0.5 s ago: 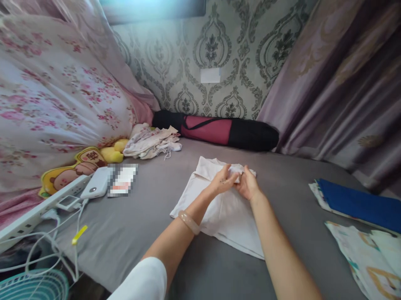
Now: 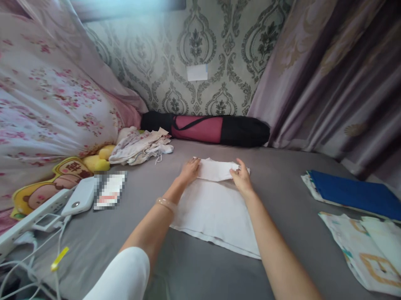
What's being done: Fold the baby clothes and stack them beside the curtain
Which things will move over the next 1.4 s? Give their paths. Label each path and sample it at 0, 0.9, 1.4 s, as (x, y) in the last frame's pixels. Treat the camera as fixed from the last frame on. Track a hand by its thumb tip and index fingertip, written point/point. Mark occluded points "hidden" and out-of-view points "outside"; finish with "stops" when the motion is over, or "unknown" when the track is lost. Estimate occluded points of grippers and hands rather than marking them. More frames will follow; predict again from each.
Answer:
left hand: (197, 167)/(200, 161) (197, 173)/(194, 164) (196, 195)/(195, 184)
right hand: (231, 170)/(236, 160) (234, 176)/(232, 168) (218, 175)/(223, 168)

